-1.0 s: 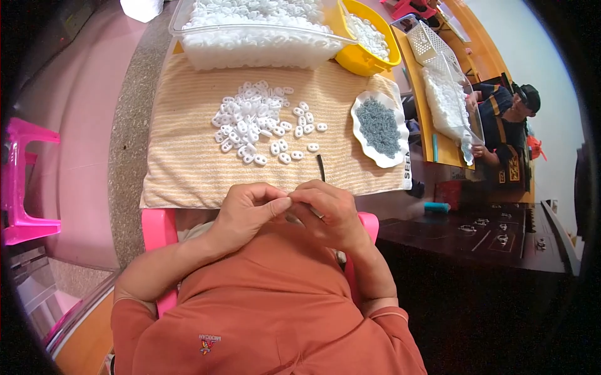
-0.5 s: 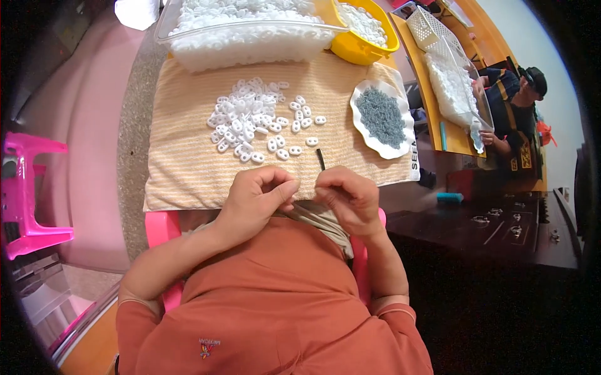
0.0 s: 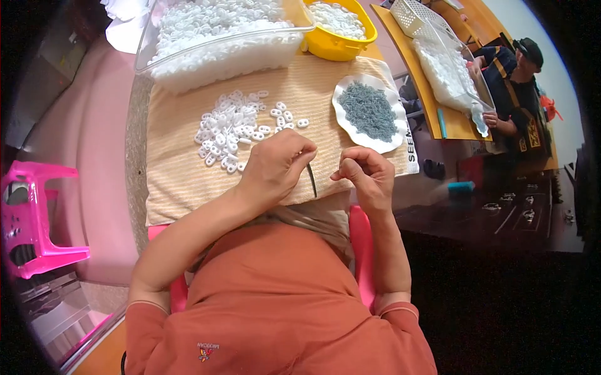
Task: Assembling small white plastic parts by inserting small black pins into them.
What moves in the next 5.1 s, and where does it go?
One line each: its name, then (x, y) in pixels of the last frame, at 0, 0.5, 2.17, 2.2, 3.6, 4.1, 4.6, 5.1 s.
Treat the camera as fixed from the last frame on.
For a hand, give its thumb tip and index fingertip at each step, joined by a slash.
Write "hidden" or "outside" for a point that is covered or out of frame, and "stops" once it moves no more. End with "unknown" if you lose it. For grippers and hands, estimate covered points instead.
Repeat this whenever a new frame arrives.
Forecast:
small dark gray pin: (339, 169) (338, 171) (312, 177) (312, 176) (310, 177) hidden hidden hidden
left hand: (309, 153)/(309, 148) (304, 153)/(302, 146) (305, 174)/(308, 177) (304, 174)/(308, 177) (306, 178)/(310, 186) (305, 186)/(302, 185) (304, 182)/(304, 183) (303, 180)/(303, 184)
right hand: (347, 160)/(343, 156) (344, 161)/(340, 159) (320, 172)/(317, 168) (321, 170)/(318, 165) (315, 180)/(312, 178) stops

